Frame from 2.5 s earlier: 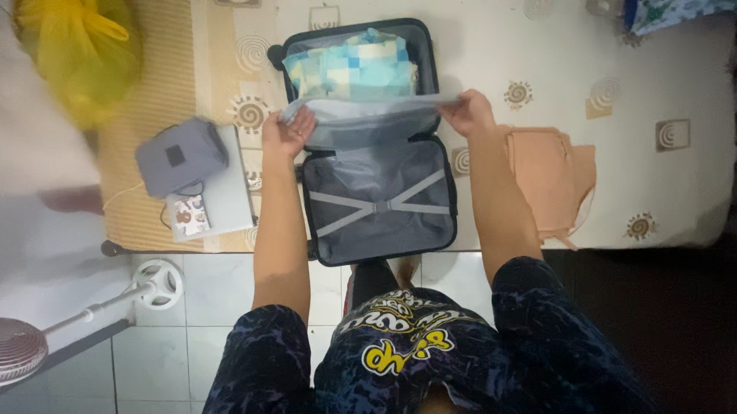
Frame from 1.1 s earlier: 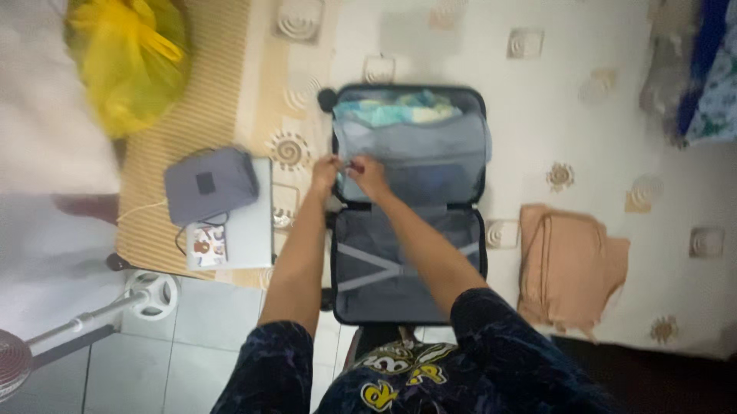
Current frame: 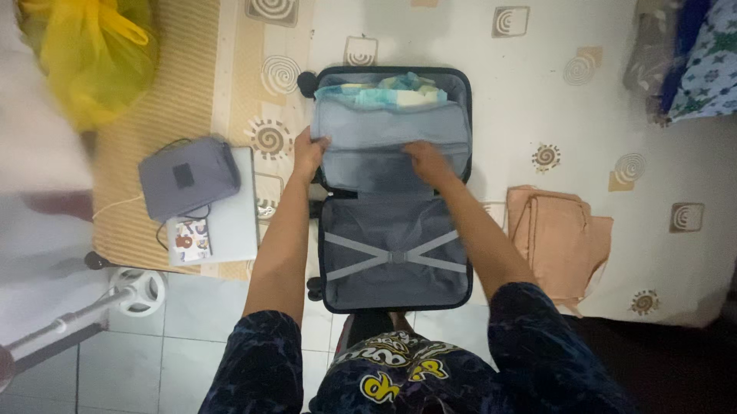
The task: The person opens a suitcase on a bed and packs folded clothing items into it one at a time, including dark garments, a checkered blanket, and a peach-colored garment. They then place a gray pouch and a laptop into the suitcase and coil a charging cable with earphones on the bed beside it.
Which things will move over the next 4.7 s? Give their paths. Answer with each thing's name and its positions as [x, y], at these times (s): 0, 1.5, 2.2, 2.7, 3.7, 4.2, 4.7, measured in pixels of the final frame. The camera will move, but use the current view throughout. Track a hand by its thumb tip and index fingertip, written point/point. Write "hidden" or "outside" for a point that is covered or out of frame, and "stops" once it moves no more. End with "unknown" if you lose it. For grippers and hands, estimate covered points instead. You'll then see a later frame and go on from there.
dark blue garment: hidden [391, 184] [456, 154] [500, 260] [486, 254] [479, 251] [479, 251]
left hand: [335, 128]/[332, 122] [365, 202]/[367, 193] [364, 200]/[367, 187] [401, 185]/[405, 170] [318, 155]/[321, 128] [310, 228]/[303, 198] [232, 268]/[202, 247]
right hand: [408, 149]/[396, 138] [406, 193]/[393, 167] [446, 156]/[465, 137] [480, 250]/[510, 222] [420, 151]/[423, 138] [375, 182]/[374, 164] [267, 229]/[260, 219]

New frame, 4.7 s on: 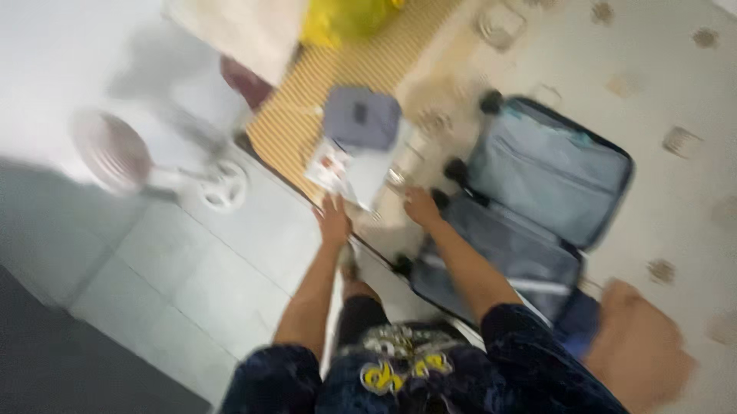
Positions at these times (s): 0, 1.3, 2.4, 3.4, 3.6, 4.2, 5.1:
black suitcase with gray lining: [524, 219] [524, 219] [524, 219] [524, 219] [524, 219] [524, 219] [534, 231]
gray pouch: [362, 117] [378, 143] [598, 296] [568, 278] [531, 263] [403, 184] [390, 176]
left hand: [347, 213]/[337, 183] [345, 136]/[353, 139] [472, 284]/[482, 272] [470, 286]/[483, 272] [486, 274]/[483, 257] [374, 178]/[374, 173] [464, 165]/[446, 141]
right hand: [400, 199]/[398, 188] [398, 160]/[400, 153] [599, 324]/[615, 321] [570, 305]/[583, 302] [544, 290]/[554, 296] [444, 194]/[446, 187] [524, 156]/[537, 134]

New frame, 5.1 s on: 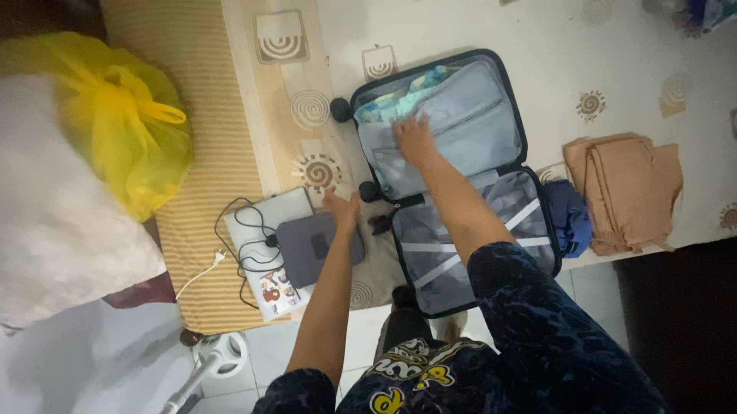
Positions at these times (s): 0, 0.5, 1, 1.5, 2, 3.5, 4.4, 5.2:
left hand: [358, 183]/[326, 176] [388, 160]/[372, 144] [397, 181]/[374, 159] [404, 162]/[379, 149] [374, 195]/[372, 186] [379, 192]/[373, 191] [375, 100]/[359, 88] [359, 92]/[355, 85]
right hand: [393, 132]/[383, 105] [424, 94]/[423, 88] [357, 153]/[345, 138] [360, 142]/[352, 116] [381, 143]/[372, 123] [370, 179]/[367, 175] [352, 79]/[358, 76] [348, 84]/[351, 82]

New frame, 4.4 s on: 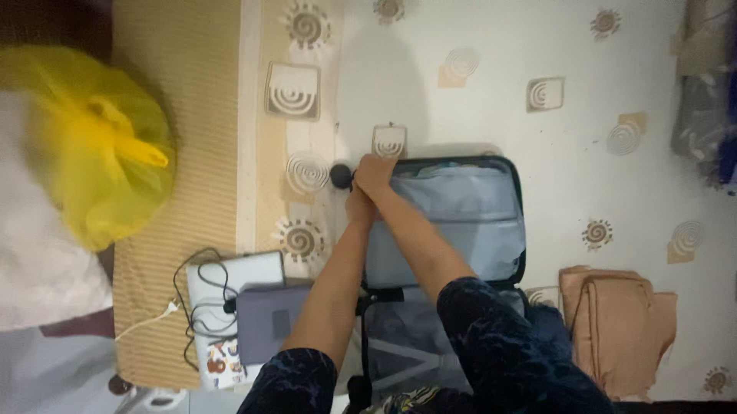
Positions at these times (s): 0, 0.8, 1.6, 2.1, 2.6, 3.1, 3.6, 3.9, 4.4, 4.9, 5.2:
left hand: [380, 182]/[366, 165] [364, 171]/[362, 162] [360, 169]/[358, 164] [361, 162]/[358, 162] [361, 168]/[354, 161] [410, 160]/[408, 154] [500, 197]/[512, 176] [468, 214]/[472, 187] [410, 241]/[400, 205] [364, 254]/[351, 248] [364, 252]/[356, 251]
right hand: [359, 159]/[367, 157] [354, 163]/[359, 159] [359, 157]/[363, 155] [366, 162]/[371, 149] [468, 149]/[482, 142] [513, 163]/[521, 173] [524, 181]/[524, 184] [516, 221]/[516, 227] [520, 242]/[525, 249] [509, 258]/[519, 253] [508, 268]/[516, 263]

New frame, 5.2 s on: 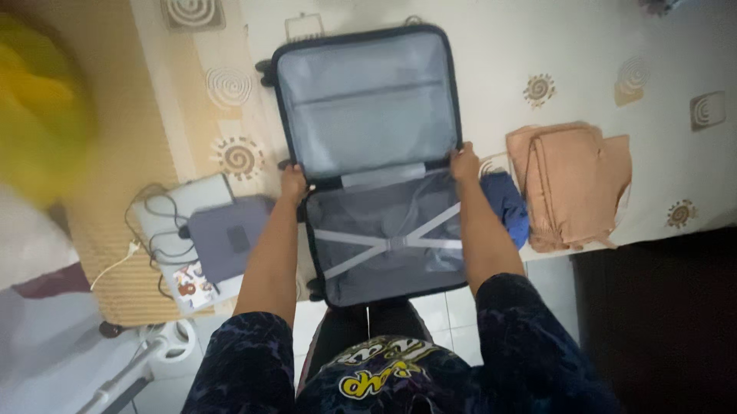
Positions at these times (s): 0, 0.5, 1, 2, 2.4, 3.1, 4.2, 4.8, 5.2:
folded peach garment: [569, 186] [569, 186] [569, 186] [569, 186] [569, 186] [569, 186] [572, 186] [605, 227] [533, 240]
left hand: [301, 150]/[297, 155] [329, 232]/[319, 206] [376, 245]/[378, 218] [400, 230]/[401, 231] [401, 232]/[404, 232] [317, 214]/[320, 216] [333, 222]/[312, 201] [537, 264]/[536, 256] [483, 220]/[501, 210]
right hand: [449, 137]/[458, 132] [393, 237]/[386, 227] [381, 244]/[388, 240] [392, 238]/[388, 237] [391, 235]/[387, 235] [490, 189]/[485, 186] [575, 211]/[558, 203] [620, 235]/[610, 214] [585, 294]/[574, 256]

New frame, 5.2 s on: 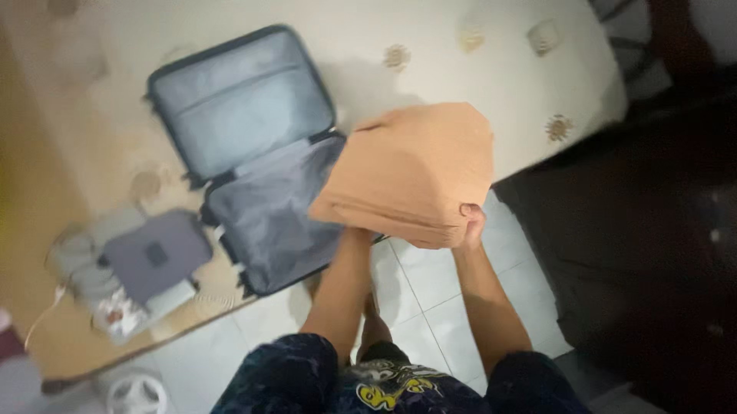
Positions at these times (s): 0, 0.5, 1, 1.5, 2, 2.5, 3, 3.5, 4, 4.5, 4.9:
gray pouch: [158, 254] [158, 254] [158, 254] [158, 254] [152, 247] [165, 233] [139, 212] stops
folded peach garment: [409, 173] [284, 200] [298, 211] [299, 207] [318, 201] stops
silver laptop: [113, 270] [113, 270] [113, 270] [113, 270] [113, 270] [135, 261] [142, 261] [136, 272] [207, 266] [300, 214] [310, 217]
small patterned wallet: [121, 313] [121, 313] [121, 313] [121, 313] [121, 313] [138, 298] [143, 298] [97, 301] [106, 306] stops
left hand: [366, 170]/[381, 159] [258, 206]/[256, 198] [266, 218]/[243, 209] [290, 226]/[272, 210] [143, 297]/[105, 299] [138, 296]/[128, 296] [126, 290]/[151, 300] [97, 303]/[120, 296] [169, 300]/[174, 303] [259, 199]/[251, 197] [274, 189]/[273, 185]
right hand: [465, 205]/[452, 179] [323, 196]/[314, 187] [318, 193]/[329, 170] [307, 214]/[311, 197] [171, 242]/[193, 232] [186, 226]/[195, 226] [153, 255]/[169, 252] [149, 254]/[161, 256] [238, 277]/[249, 253] [306, 250]/[317, 236] [301, 248]/[318, 236]

